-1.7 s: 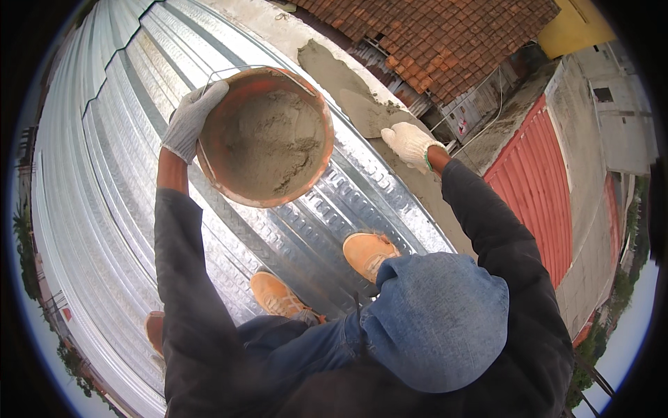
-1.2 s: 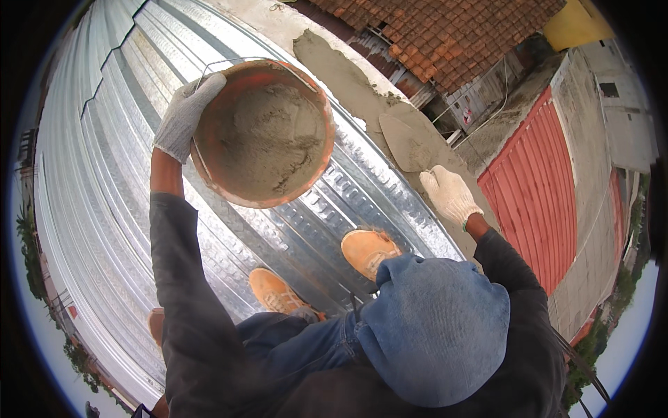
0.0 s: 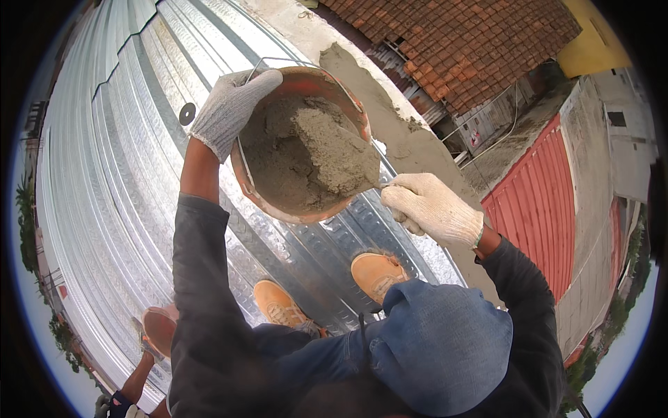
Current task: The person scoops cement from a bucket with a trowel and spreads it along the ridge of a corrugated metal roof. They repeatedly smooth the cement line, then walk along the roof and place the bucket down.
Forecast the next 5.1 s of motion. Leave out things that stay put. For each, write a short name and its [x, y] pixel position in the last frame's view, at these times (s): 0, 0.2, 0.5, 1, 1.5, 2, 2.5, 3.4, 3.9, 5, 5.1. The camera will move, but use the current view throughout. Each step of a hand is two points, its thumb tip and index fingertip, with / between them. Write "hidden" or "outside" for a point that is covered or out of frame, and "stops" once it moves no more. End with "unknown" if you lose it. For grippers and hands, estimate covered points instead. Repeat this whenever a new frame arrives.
orange cement bucket: [302, 145] [277, 147] [284, 148] [281, 151] [291, 148] [292, 152] [293, 153] [289, 154] [285, 156] [305, 156] [304, 156]
metal trowel with wooden handle: [342, 157] [380, 98] [372, 61] [360, 66] [383, 88] [381, 61] [345, 38] [412, 117] [397, 111] [321, 179] [316, 183]
left hand: [275, 75]/[276, 79] [249, 82]/[254, 86] [244, 86]/[252, 90] [243, 90]/[249, 92] [258, 82]/[264, 85] [268, 86]/[269, 90] [267, 90]/[267, 93] [246, 92]/[248, 94] [240, 94]/[241, 97] [277, 92]/[278, 89] [281, 93]/[280, 91]
right hand: [386, 189]/[393, 210] [414, 150]/[417, 165] [371, 100]/[380, 94] [371, 78]/[386, 95] [394, 116]/[405, 128] [396, 85]/[403, 99] [385, 44]/[380, 38] [450, 117]/[447, 110] [416, 152]/[425, 150] [355, 203]/[367, 194] [352, 207]/[364, 199]

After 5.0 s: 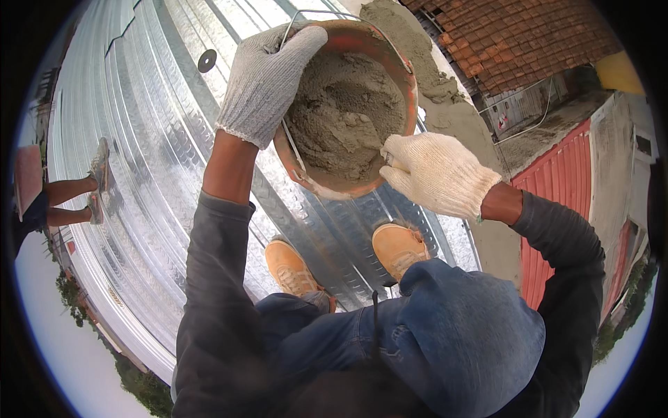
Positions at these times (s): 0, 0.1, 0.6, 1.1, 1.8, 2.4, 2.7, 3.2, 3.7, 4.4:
orange cement bucket: [344, 110] [343, 109] [321, 107] [320, 107] [320, 107] [325, 105] [323, 106] [323, 108] [331, 102] [352, 116]
metal trowel with wooden handle: [357, 138] [351, 142] [448, 77] [452, 61] [459, 124] [446, 93] [495, 115] [448, 73] [448, 16] [472, 83]
left hand: [319, 34]/[319, 33] [324, 36]/[321, 35] [267, 42]/[269, 45] [266, 40]/[268, 44] [272, 34]/[275, 38] [267, 37]/[270, 41] [271, 37]/[275, 40] [274, 40]/[275, 42] [300, 37]/[305, 47] [366, 47]/[365, 41]
right hand: [393, 170]/[405, 162] [389, 174]/[402, 167] [469, 147]/[475, 140] [453, 114]/[460, 113] [455, 156]/[448, 167] [430, 126]/[432, 138] [487, 156]/[489, 159] [444, 103]/[450, 99] [443, 63]/[454, 54] [444, 129]/[442, 135]

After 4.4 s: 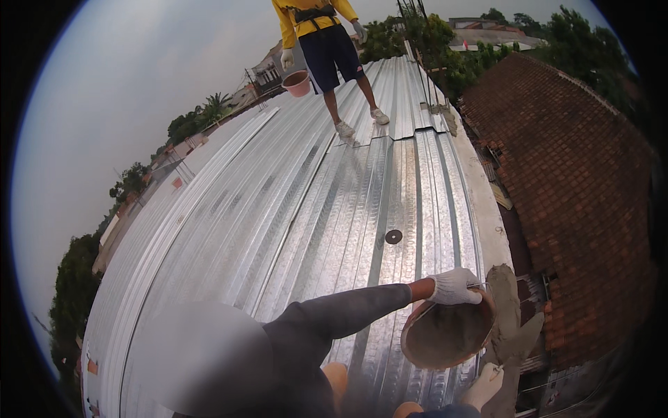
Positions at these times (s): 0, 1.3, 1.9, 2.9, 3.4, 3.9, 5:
orange cement bucket: [448, 328] [452, 329] [445, 317] [438, 300] [429, 299] [418, 299] [417, 295]
metal trowel with wooden handle: [524, 341] [615, 239] [486, 207] [461, 222] [511, 239] [521, 279] [512, 291]
left hand: [477, 297]/[479, 294] [485, 304]/[483, 301] [464, 277]/[466, 276] [439, 265]/[433, 268] [428, 259]/[418, 267] [417, 258]/[409, 262] [418, 257]/[412, 259]
right hand: [490, 366]/[486, 370] [594, 296]/[592, 299] [472, 249]/[474, 256] [442, 270]/[444, 277] [524, 282]/[530, 280] [530, 305]/[536, 301] [527, 315]/[530, 311]

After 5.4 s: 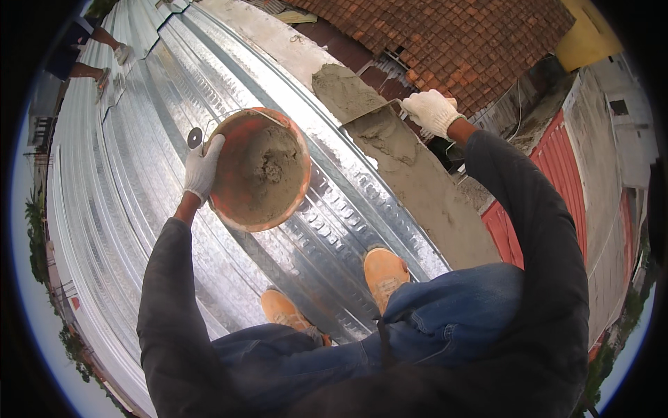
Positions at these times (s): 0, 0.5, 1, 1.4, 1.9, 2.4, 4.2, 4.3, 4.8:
metal trowel with wooden handle: [374, 112] [392, 91] [385, 89] [388, 125] [419, 106] [405, 139] [416, 166] [414, 163] [370, 113]
right hand: [414, 115]/[413, 110] [425, 112]/[427, 105] [419, 109]/[427, 103] [436, 129]/[441, 123] [454, 130]/[459, 124] [433, 126]/[441, 115] [443, 171]/[456, 171] [441, 167]/[455, 166] [394, 118]/[408, 115]

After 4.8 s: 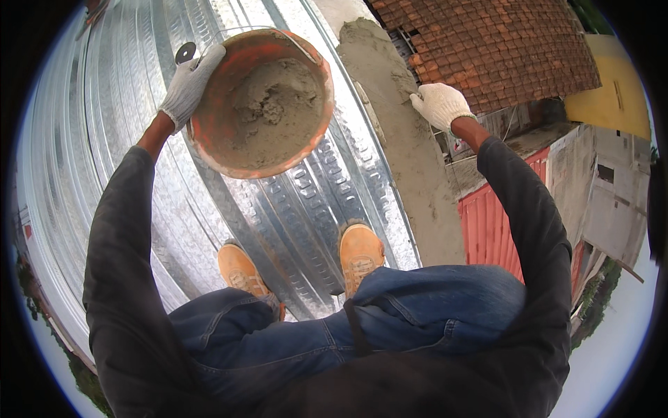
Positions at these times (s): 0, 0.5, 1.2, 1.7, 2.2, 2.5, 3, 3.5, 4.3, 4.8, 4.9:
metal trowel with wooden handle: [388, 83] [390, 104] [418, 154] [424, 197] [410, 163] [406, 178] [430, 237] [427, 191] [371, 52] [372, 65] [382, 91]
right hand: [412, 97]/[426, 100] [411, 122]/[423, 128] [439, 177]/[450, 183] [444, 214]/[454, 221] [432, 191]/[441, 201] [424, 200]/[432, 212] [442, 256]/[448, 262] [447, 206]/[456, 209] [399, 59]/[413, 61] [400, 82]/[412, 88] [408, 106]/[420, 112]

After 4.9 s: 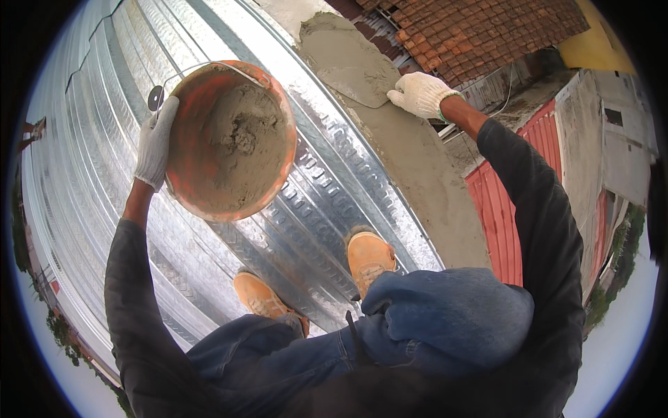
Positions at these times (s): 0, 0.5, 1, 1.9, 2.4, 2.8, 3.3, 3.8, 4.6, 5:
orange cement bucket: [231, 141] [232, 139] [229, 141] [227, 137] [229, 134] [230, 135] [234, 133] [239, 137] [259, 156] [248, 156]
metal trowel with wooden handle: [361, 85] [389, 50] [431, 122] [422, 128] [440, 140] [449, 152] [443, 131] [474, 202] [484, 226] [481, 182]
left hand: [171, 101]/[183, 105] [172, 100]/[186, 103] [171, 99]/[184, 104] [172, 96]/[185, 100] [174, 96]/[184, 100] [173, 95]/[185, 98] [173, 94]/[186, 95] [185, 89]/[192, 86] [216, 106]/[216, 94] [196, 112]/[196, 104]
right hand: [392, 95]/[407, 97] [412, 68]/[421, 89] [447, 125]/[458, 144] [439, 155]/[447, 165] [449, 173]/[454, 189] [464, 159]/[471, 179] [461, 152]/[463, 173] [486, 218]/[487, 235] [484, 246]/[474, 260] [477, 214]/[473, 222]

